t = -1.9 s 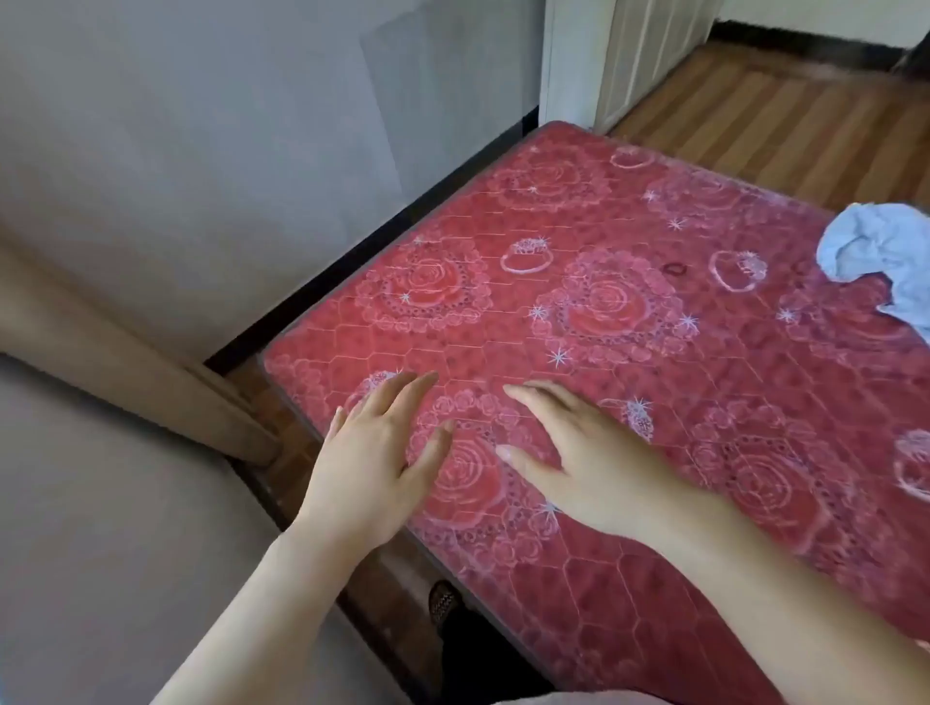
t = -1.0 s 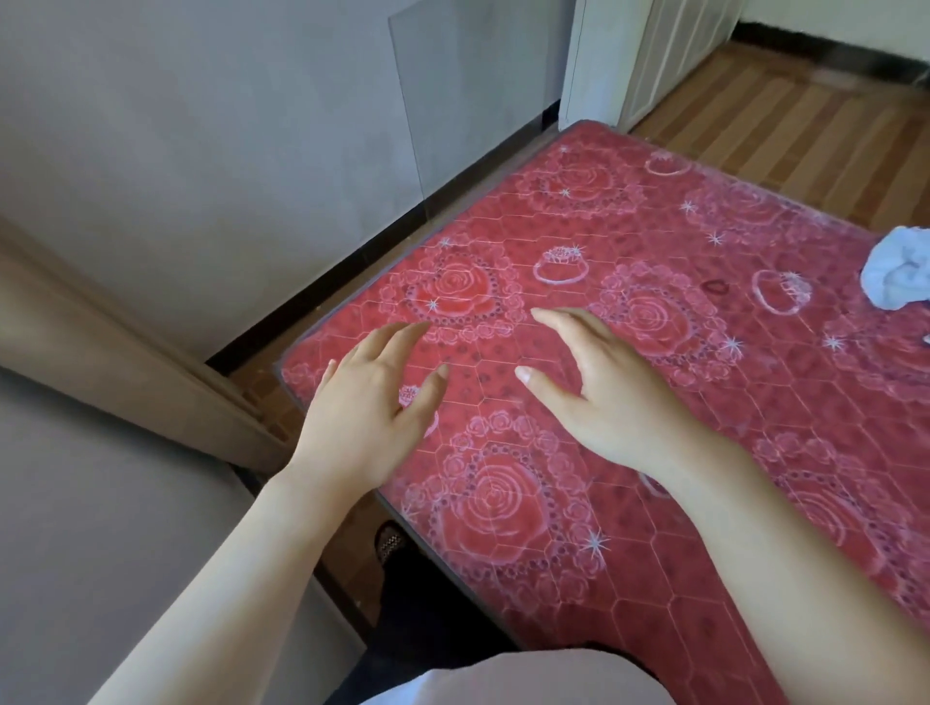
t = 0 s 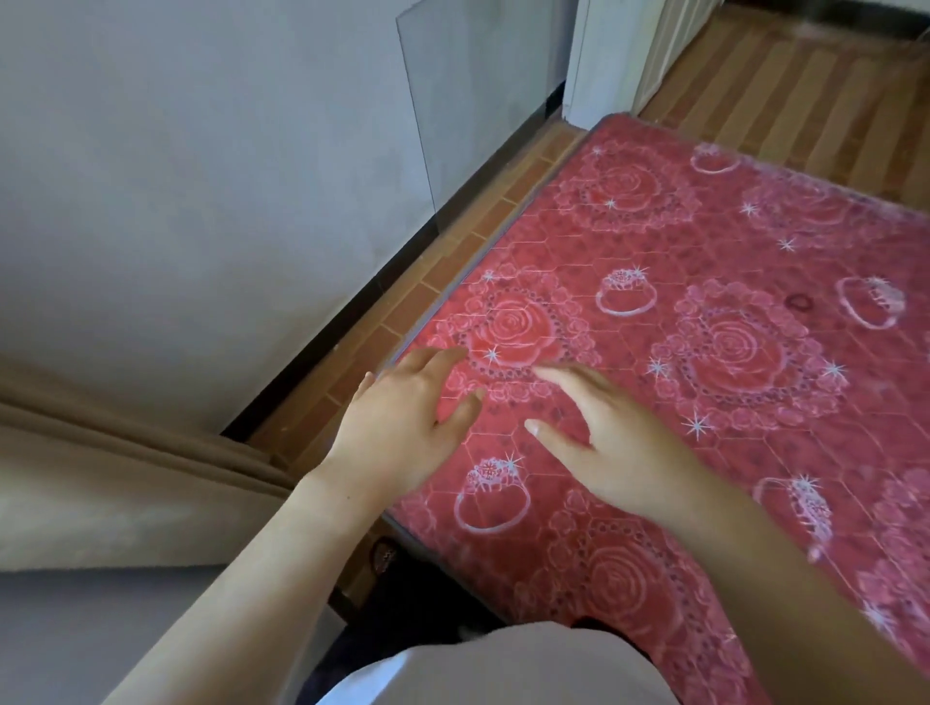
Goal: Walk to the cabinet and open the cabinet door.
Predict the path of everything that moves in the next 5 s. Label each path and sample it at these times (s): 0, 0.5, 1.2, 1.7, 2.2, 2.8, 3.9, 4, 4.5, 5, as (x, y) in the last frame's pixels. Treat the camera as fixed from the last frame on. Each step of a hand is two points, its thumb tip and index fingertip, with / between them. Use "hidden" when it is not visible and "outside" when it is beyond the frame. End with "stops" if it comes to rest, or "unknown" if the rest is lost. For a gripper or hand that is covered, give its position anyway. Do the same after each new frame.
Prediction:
left hand: (485, 388)/(471, 347) (291, 264)/(312, 246) (147, 193)/(166, 178) (72, 139)/(94, 124) (148, 85)/(173, 73) outside outside outside outside outside
right hand: (525, 414)/(525, 353) (311, 293)/(336, 253) (179, 210)/(202, 179) (100, 158)/(128, 131) (169, 105)/(196, 84) (395, 5)/outside outside outside outside outside

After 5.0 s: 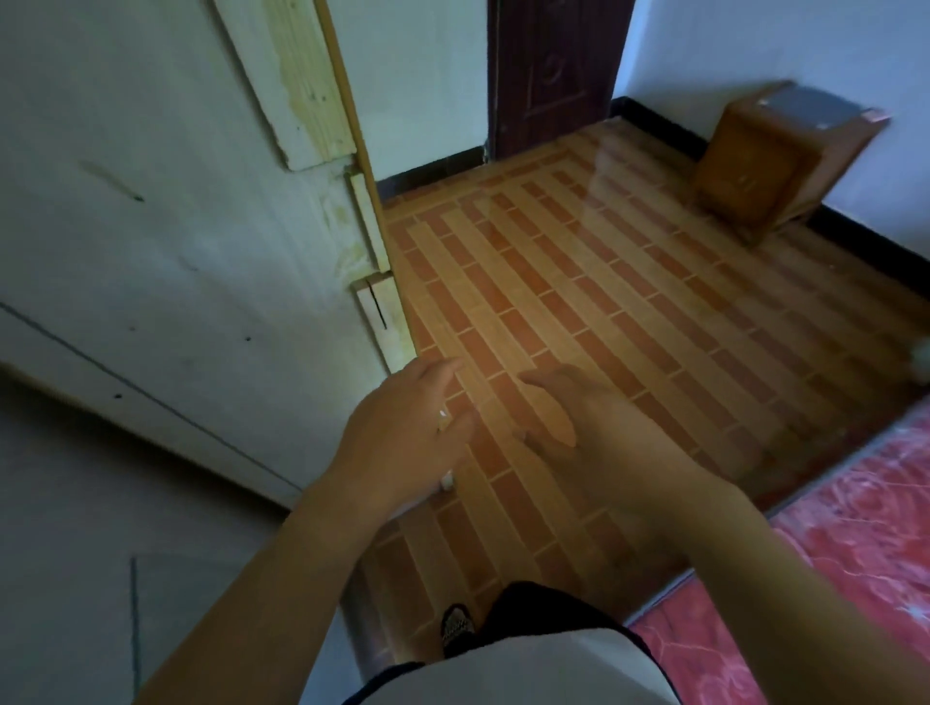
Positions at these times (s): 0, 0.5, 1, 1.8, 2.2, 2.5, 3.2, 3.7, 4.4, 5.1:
left hand: (484, 399)/(471, 348) (567, 249)/(559, 222) (585, 114)/(568, 102) (410, 17)/(389, 14) (334, 15)/(306, 23) outside outside outside outside outside
right hand: (511, 427)/(512, 361) (582, 263)/(587, 230) (610, 127)/(603, 103) (422, 16)/(402, 3) (342, 10)/(311, 7) outside outside outside outside outside

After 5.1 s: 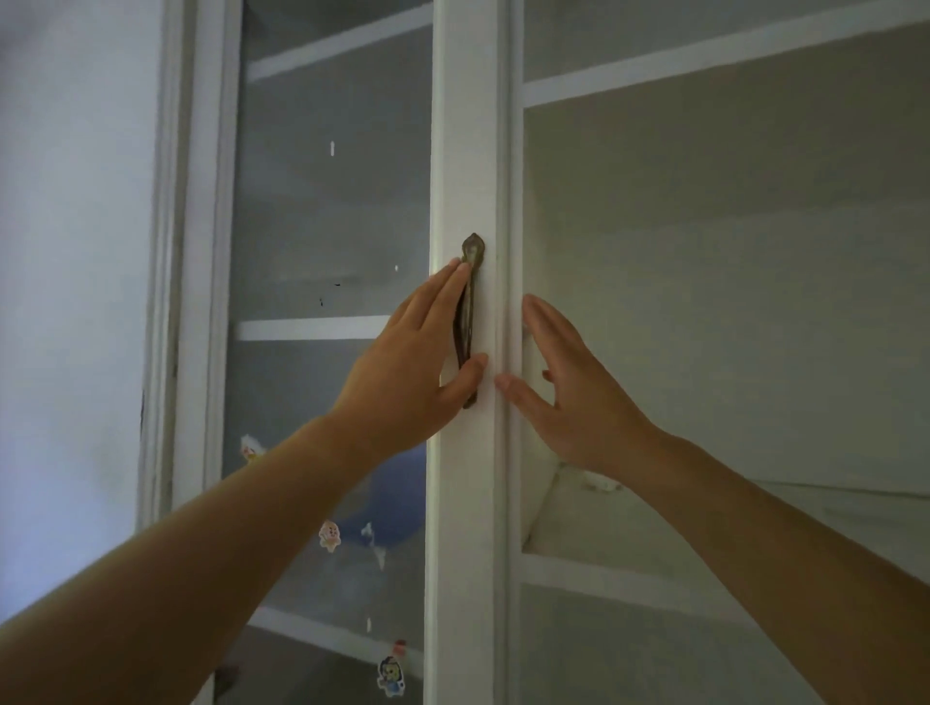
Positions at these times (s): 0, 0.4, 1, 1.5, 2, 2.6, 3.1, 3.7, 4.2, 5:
left hand: (487, 354)/(463, 258) (484, 349)/(467, 266) (476, 351)/(467, 265) (455, 348)/(452, 261) (437, 350)/(430, 248) (347, 345)/(330, 212) (256, 340)/(225, 181) (232, 338)/(216, 180) outside outside
right hand: (495, 371)/(522, 294) (505, 384)/(526, 306) (509, 397)/(530, 314) (499, 505)/(511, 417) (456, 545)/(475, 459) (330, 633)/(396, 486) outside/(267, 527) outside/(255, 553) outside unknown

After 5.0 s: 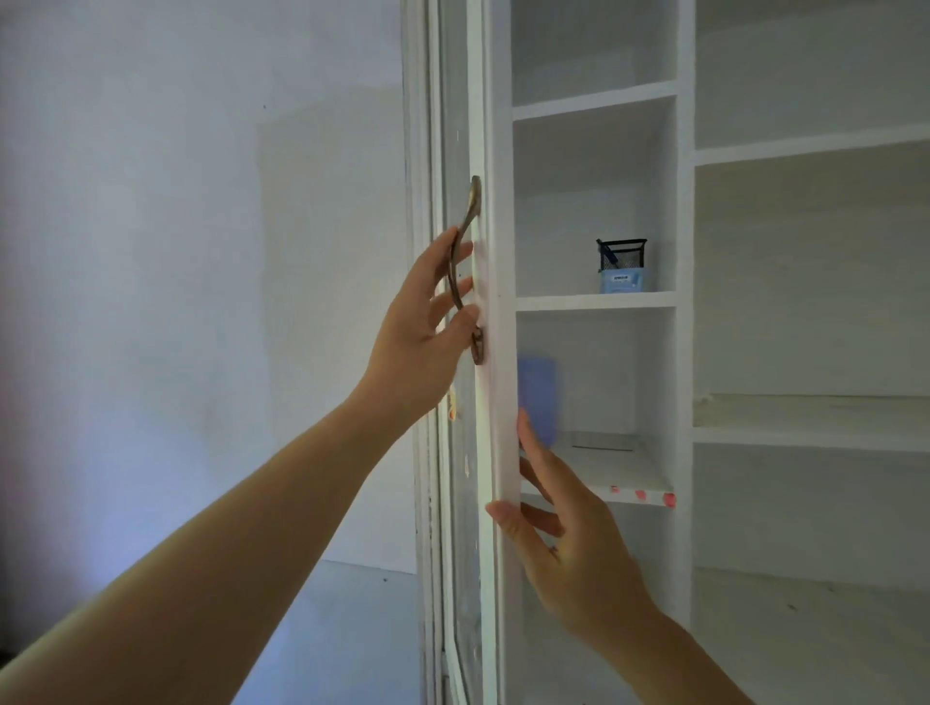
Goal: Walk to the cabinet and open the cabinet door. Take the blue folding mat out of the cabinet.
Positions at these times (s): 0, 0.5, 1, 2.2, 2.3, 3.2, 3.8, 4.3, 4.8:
left hand: (469, 306)/(463, 231) (446, 296)/(411, 236) (333, 300)/(317, 232) (346, 415)/(356, 323) (412, 449)/(425, 358) (636, 520)/(626, 490) (543, 418)/(536, 407) (517, 385)/(507, 370) (517, 398)/(493, 382)
right hand: (490, 499)/(514, 413) (439, 517)/(466, 416) (299, 528)/(348, 423) (384, 506)/(401, 441) (440, 512)/(452, 453) (688, 521)/(666, 482) (559, 423)/(560, 404) (539, 385)/(542, 372) (533, 373)/(537, 350)

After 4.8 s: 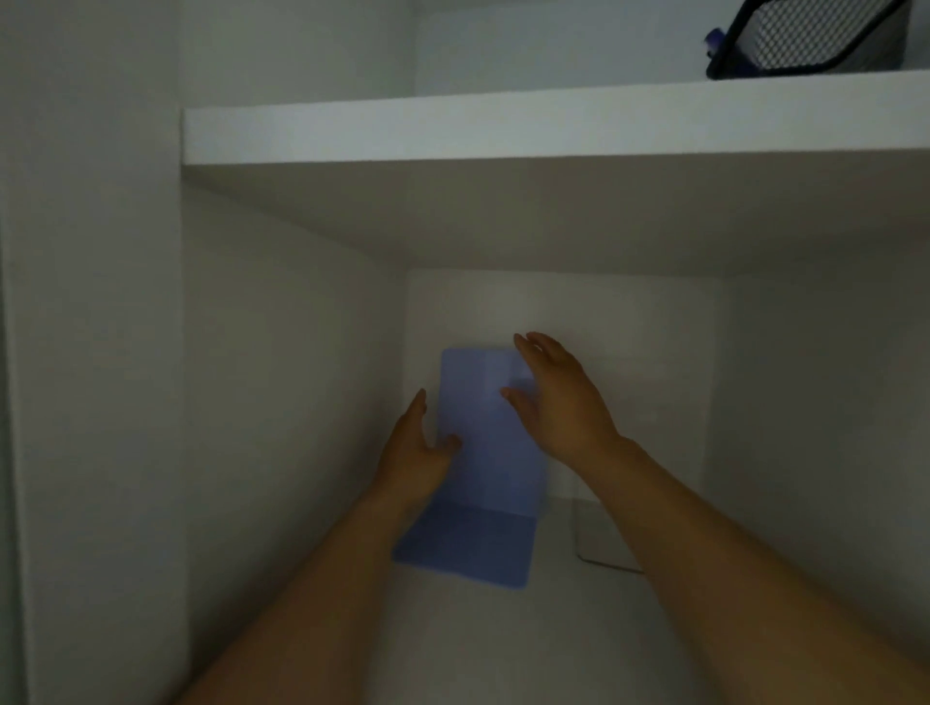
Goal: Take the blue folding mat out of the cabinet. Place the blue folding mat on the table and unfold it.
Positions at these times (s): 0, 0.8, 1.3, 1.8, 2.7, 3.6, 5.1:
blue folding mat: (484, 465) (498, 484) (502, 494) (508, 560) hidden hidden hidden
left hand: (467, 431)/(424, 390) (472, 420)/(459, 394) (484, 413)/(470, 391) (475, 448)/(458, 423) unknown
right hand: (505, 383)/(518, 333) (523, 408)/(538, 347) (525, 412)/(541, 353) (547, 440)/(552, 364) unknown

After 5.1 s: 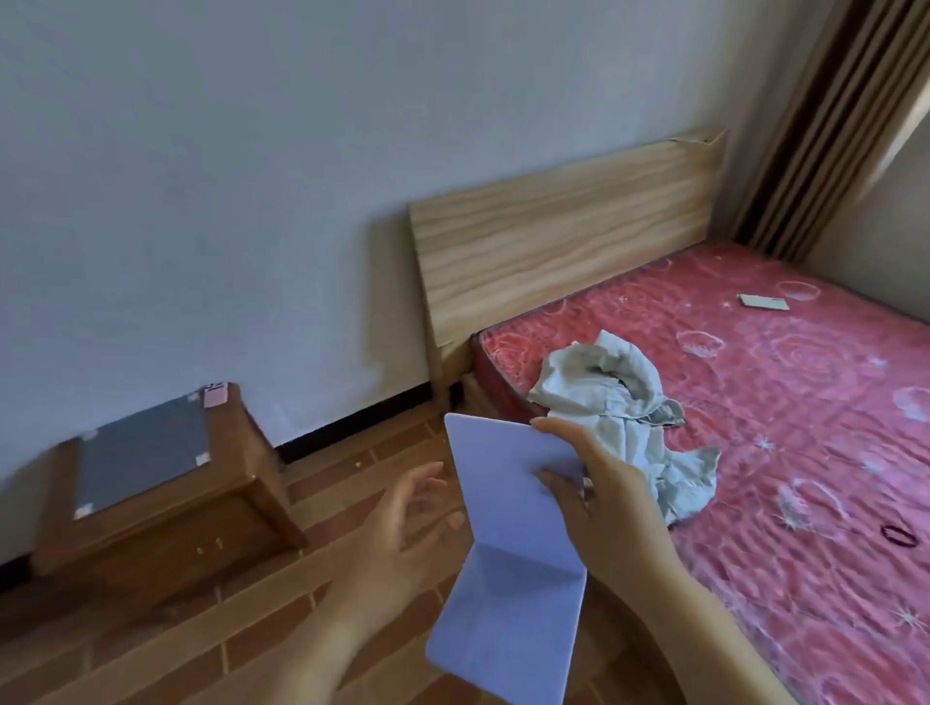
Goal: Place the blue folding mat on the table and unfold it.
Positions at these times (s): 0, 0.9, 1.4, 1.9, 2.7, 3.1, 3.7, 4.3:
blue folding mat: (517, 549) (152, 371) (106, 306) (57, 301) (52, 369) (126, 424) (138, 439) (151, 438)
left hand: (468, 510)/(450, 461) (100, 366)/(80, 347) (71, 311)/(50, 295) (11, 308)/outside (28, 376)/(22, 362) (93, 434)/(84, 421) (143, 463)/(142, 446) (154, 469)/(157, 452)
right hand: (548, 478)/(521, 430) (166, 330)/(133, 310) (115, 281)/(81, 265) (64, 275)/(37, 264) (80, 344)/(44, 325) (138, 400)/(118, 390) (147, 409)/(130, 393) (160, 457)/(158, 436)

